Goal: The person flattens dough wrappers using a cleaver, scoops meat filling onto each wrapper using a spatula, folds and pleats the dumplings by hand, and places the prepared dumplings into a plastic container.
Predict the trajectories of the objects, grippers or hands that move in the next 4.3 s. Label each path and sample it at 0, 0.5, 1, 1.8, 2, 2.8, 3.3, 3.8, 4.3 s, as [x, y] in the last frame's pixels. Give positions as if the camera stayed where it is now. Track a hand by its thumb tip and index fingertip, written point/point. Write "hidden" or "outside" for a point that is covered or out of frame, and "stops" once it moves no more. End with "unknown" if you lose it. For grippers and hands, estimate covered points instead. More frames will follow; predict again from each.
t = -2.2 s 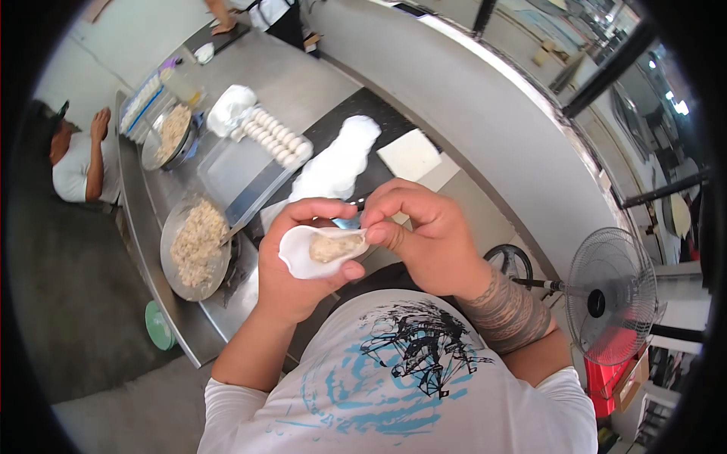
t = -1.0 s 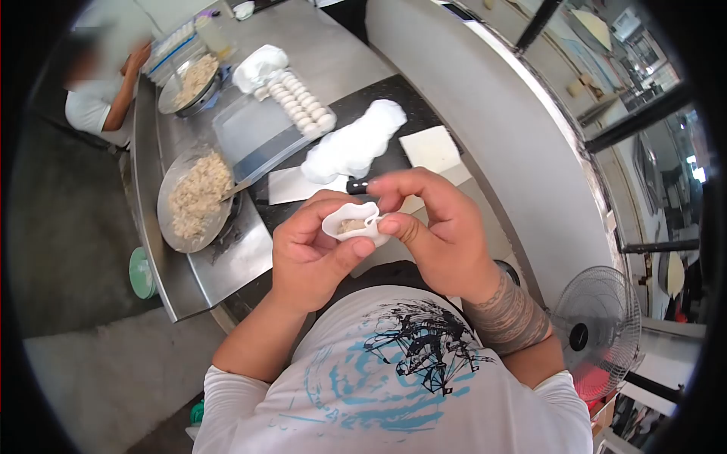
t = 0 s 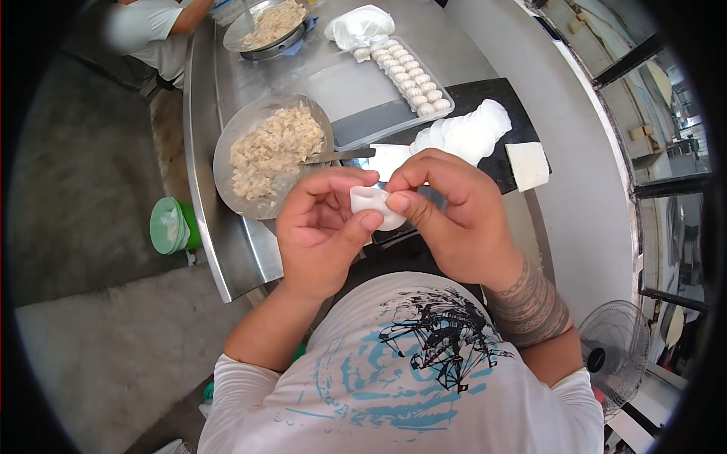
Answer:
white pleated dumpling: [376, 208] [379, 197] [426, 154] [392, 81] [367, 61] stops
left hand: [375, 217]/[364, 186] [368, 206]/[359, 183] [406, 152]/[409, 133] [404, 84]/[389, 74] [375, 64]/[364, 54] [369, 62]/[351, 47] [376, 83]/[359, 64] [440, 172]/[429, 157] [437, 181]/[427, 169]
right hand: [393, 203]/[395, 191] [387, 185]/[390, 177] [437, 143]/[437, 135] [517, 152]/[521, 125] [514, 156]/[521, 131] [513, 156]/[517, 133] [511, 138]/[513, 138] [461, 140]/[470, 140] [482, 132]/[481, 127]

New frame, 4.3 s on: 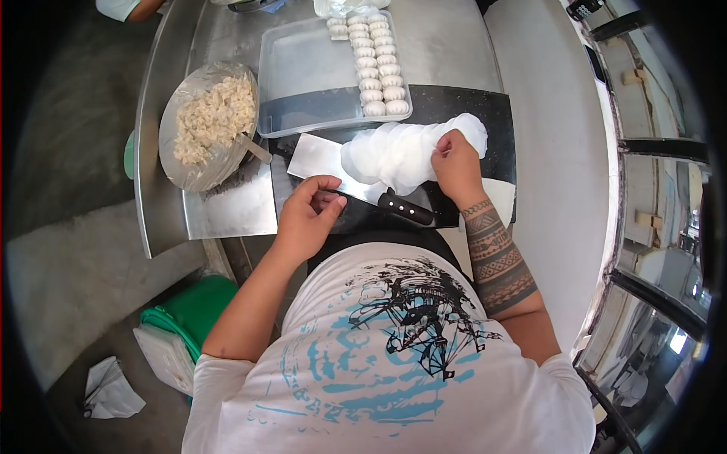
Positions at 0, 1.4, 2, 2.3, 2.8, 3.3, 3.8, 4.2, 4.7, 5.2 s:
white dumpling wrapper / dumpling: [429, 153] [160, 252] [171, 218] [204, 212] [182, 207] [170, 195] [170, 197] [195, 218] [173, 211] [151, 209]
narrow metal spatula: [256, 149] [233, 137] [240, 135] [249, 166] [230, 187] [251, 170] [231, 155] [253, 178] [274, 133] [261, 131]
left hand: [342, 203]/[337, 185] [162, 250]/[150, 229] [159, 218]/[173, 208] [186, 205]/[201, 196] [160, 203]/[178, 188] [146, 192]/[165, 173] [145, 193]/[165, 177] [173, 209]/[191, 199] [147, 208]/[171, 190] [153, 233]/[161, 192]
right hand: [437, 154]/[440, 147] [227, 151]/[228, 144] [235, 147]/[230, 142] [239, 173]/[226, 171] [229, 210]/[198, 202] [236, 200]/[210, 187] [220, 193]/[197, 178] [233, 194]/[216, 187] [255, 156]/[244, 149] [164, 211]/[161, 197]

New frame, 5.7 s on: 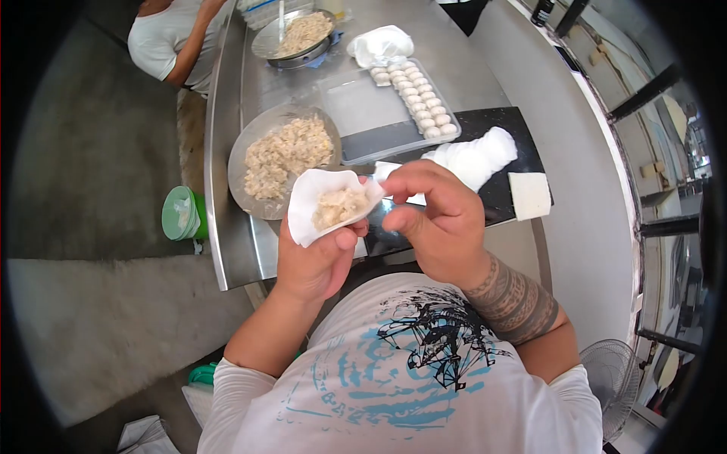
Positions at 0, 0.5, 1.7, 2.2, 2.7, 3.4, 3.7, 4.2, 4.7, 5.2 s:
white dumpling wrapper / dumpling: [332, 205] [468, 261] [474, 272] [391, 221] [346, 188] [385, 150] [422, 140] [387, 94] [384, 83] [386, 85]
left hand: [344, 242]/[332, 173] [507, 286]/[489, 232] [482, 295]/[470, 259] [393, 231]/[382, 198] [334, 184]/[328, 163] [364, 145]/[370, 125] [416, 139]/[424, 130] [396, 100]/[386, 90] [387, 86]/[374, 68] [392, 99]/[371, 73]
right hand: [383, 214]/[387, 196] [504, 254]/[504, 243] [502, 262]/[496, 254] [406, 210]/[403, 203] [356, 181]/[356, 173] [399, 142]/[393, 134] [442, 162]/[432, 132] [515, 179]/[513, 166] [537, 171]/[535, 161] [512, 162]/[512, 162]

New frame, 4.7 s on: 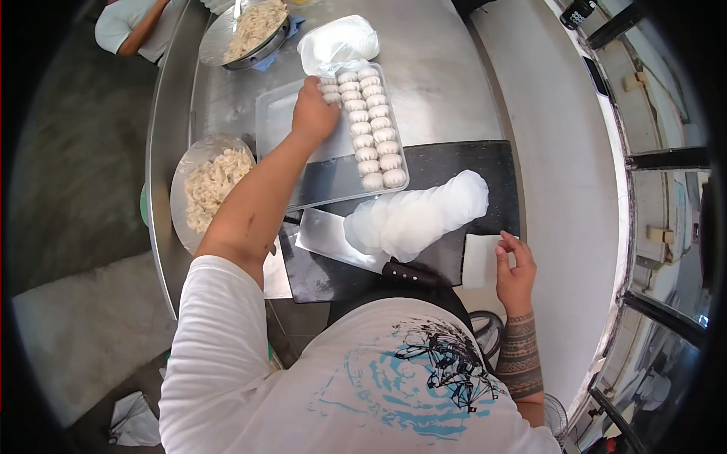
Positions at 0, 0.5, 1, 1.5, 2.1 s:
left hand: [336, 103]/[320, 79] [322, 137]/[301, 99] [325, 270]/[316, 246] [328, 286]/[323, 264] [337, 290]/[338, 272]
right hand: [500, 249]/[503, 234] [468, 234]/[470, 232] [389, 240]/[406, 234] [421, 220]/[425, 213] [391, 230]/[408, 225]

